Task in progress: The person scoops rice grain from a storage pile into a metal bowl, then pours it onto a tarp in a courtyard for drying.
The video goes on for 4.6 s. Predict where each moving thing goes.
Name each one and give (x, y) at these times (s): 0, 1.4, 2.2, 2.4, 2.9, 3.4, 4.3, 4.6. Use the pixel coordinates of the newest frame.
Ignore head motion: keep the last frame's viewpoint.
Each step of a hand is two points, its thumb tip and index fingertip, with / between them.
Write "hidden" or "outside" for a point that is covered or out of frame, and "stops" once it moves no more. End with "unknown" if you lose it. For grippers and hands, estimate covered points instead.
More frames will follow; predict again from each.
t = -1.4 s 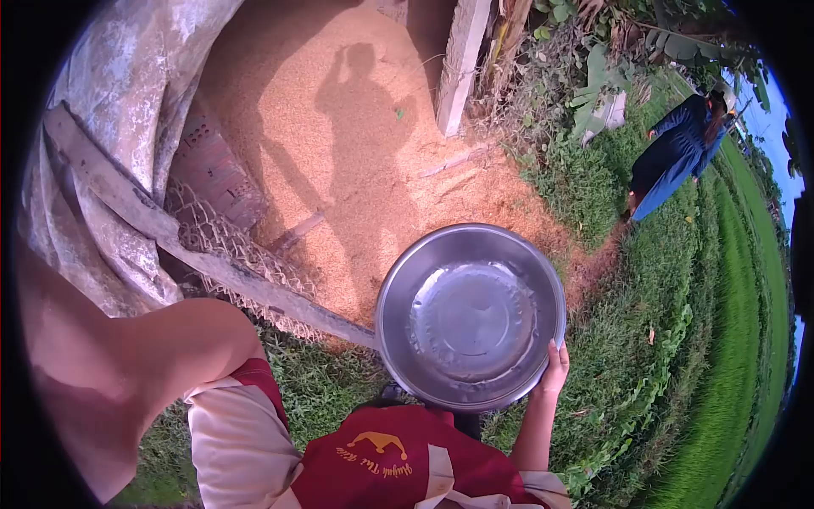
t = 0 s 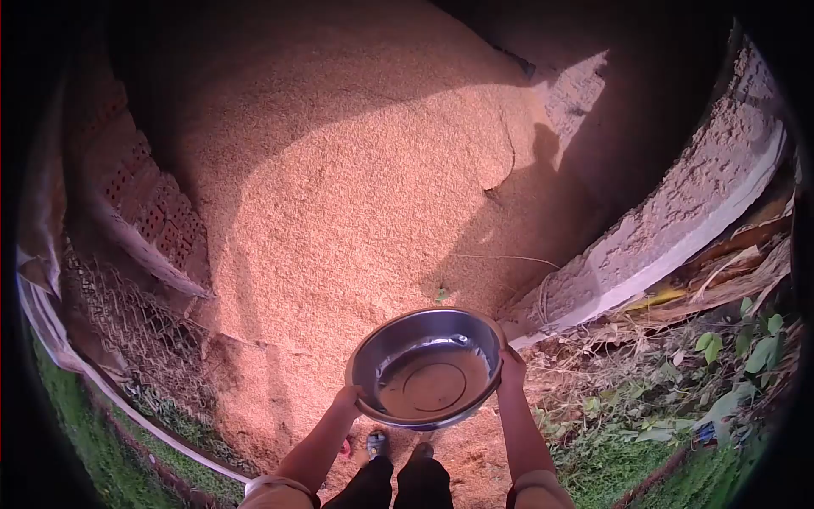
round metal bowl: (427, 369) (395, 231) (397, 226) (397, 227) (395, 236) (406, 274) (390, 252) (402, 239)
left hand: (363, 391)/(363, 385) (339, 240)/(337, 240) (352, 253)/(346, 248) (353, 255)/(346, 251) (349, 269)/(344, 263) (356, 306)/(352, 306) (343, 258)/(339, 252) (363, 281)/(358, 278)
right hand: (500, 350)/(499, 342) (449, 216)/(446, 214) (445, 197)/(446, 194) (446, 205)/(447, 202) (460, 238)/(452, 246) (474, 264)/(467, 277) (452, 260)/(444, 264) (455, 216)/(451, 224)

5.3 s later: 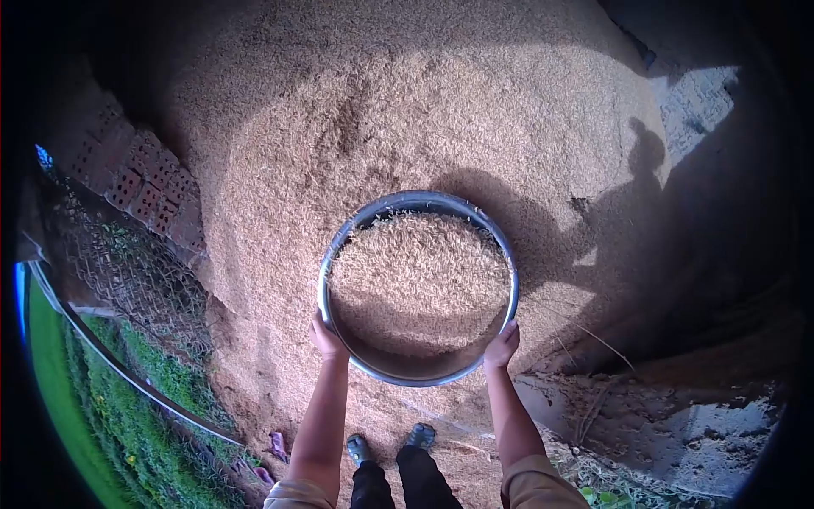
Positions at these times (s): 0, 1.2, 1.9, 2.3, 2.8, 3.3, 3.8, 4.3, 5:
round metal bowl: (417, 288) (408, 281) (412, 283) (409, 364) outside outside hidden hidden hidden
left hand: (315, 310)/(327, 306) (314, 251)/(320, 267) (301, 290)/(315, 292) (270, 337)/(292, 341) (280, 482)/(297, 489) outside unknown
right hand: (515, 320)/(503, 321) (501, 310)/(484, 312) (519, 320)/(502, 323) (537, 418)/(517, 410) outside unknown

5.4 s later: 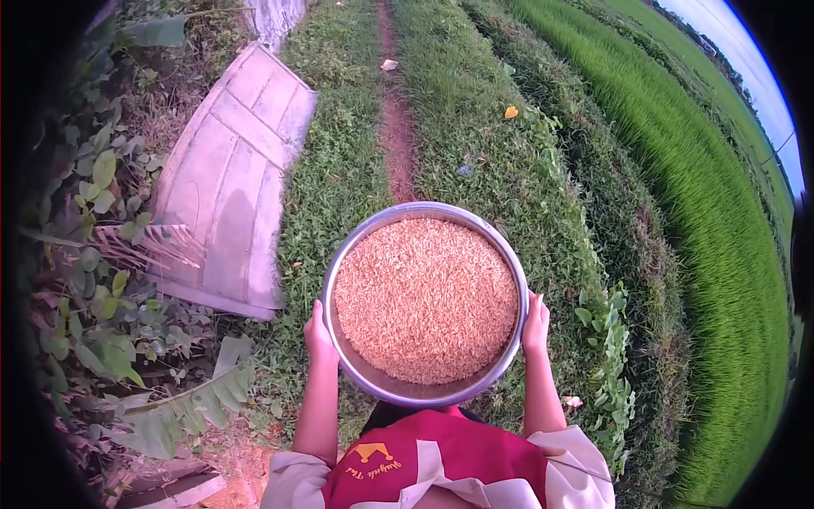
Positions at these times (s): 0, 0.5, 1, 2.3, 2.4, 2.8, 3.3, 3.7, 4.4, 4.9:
round metal bowl: (425, 304) (404, 137) (402, 51) outside outside outside outside outside outside outside
left hand: (317, 302)/(332, 305) (321, 140)/(334, 147) (345, 57)/(353, 63) outside outside outside outside outside outside outside
right hand: (540, 293)/(521, 288) (493, 129)/(480, 137) (459, 42)/(451, 48) outside outside outside outside outside outside outside

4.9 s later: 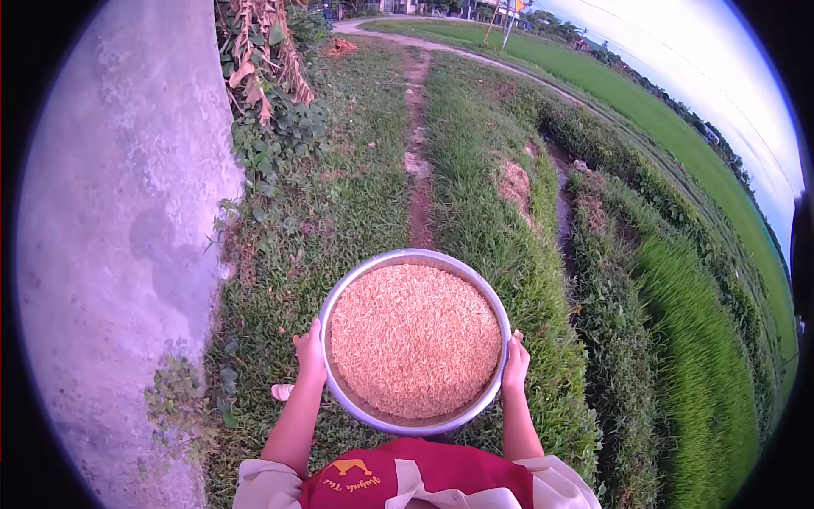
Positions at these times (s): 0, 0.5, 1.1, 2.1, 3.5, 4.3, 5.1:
round metal bowl: (415, 341) (415, 158) (423, 91) (414, 57) (415, 41) (417, 32) (415, 27)
left hand: (315, 323)/(327, 329) (352, 151)/(361, 158) (389, 85)/(392, 90) (395, 53)/(397, 56) (401, 40)/(403, 42) (406, 31)/(407, 32) (406, 26)/(407, 27)
right hand: (514, 340)/(503, 337) (477, 156)/(471, 161) (459, 92)/(457, 96) (436, 58)/(434, 60) (428, 40)/(427, 42) (427, 31)/(427, 33) (424, 27)/(424, 28)

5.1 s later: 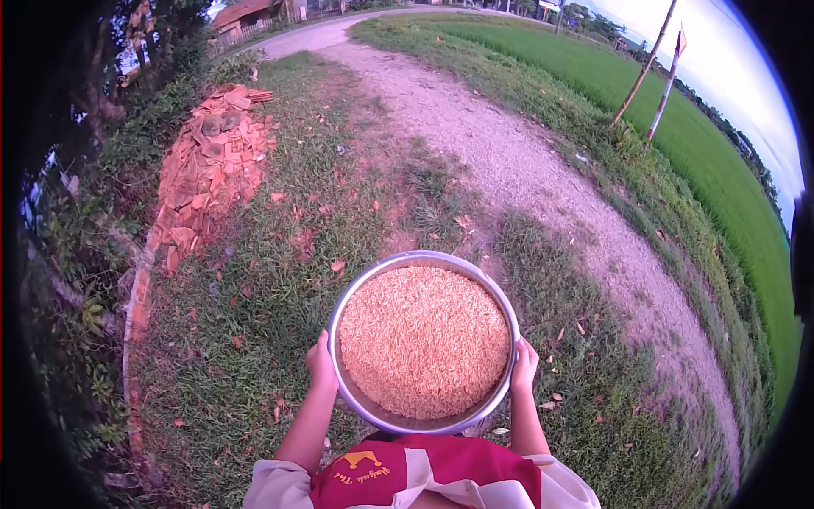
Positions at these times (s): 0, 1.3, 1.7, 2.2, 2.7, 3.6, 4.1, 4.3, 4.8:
round metal bowl: (424, 344) (354, 57) (346, 38) (342, 28) (344, 23) (335, 18) (330, 17) (326, 18) (323, 20)
left hand: (321, 332)/(336, 336) (324, 62)/(327, 67) (320, 42)/(323, 46) (321, 31)/(325, 34) (325, 26)/(327, 30) (322, 20)/(324, 22) (319, 18)/(320, 20) (314, 20)/(316, 22) (312, 22)/(314, 24)
right hand: (520, 340)/(513, 334) (384, 46)/(383, 52) (371, 31)/(369, 35) (362, 23)/(361, 26) (360, 18)/(359, 21) (348, 15)/(347, 16) (341, 14)/(341, 16) (337, 15)/(336, 16) (333, 16)/(333, 17)

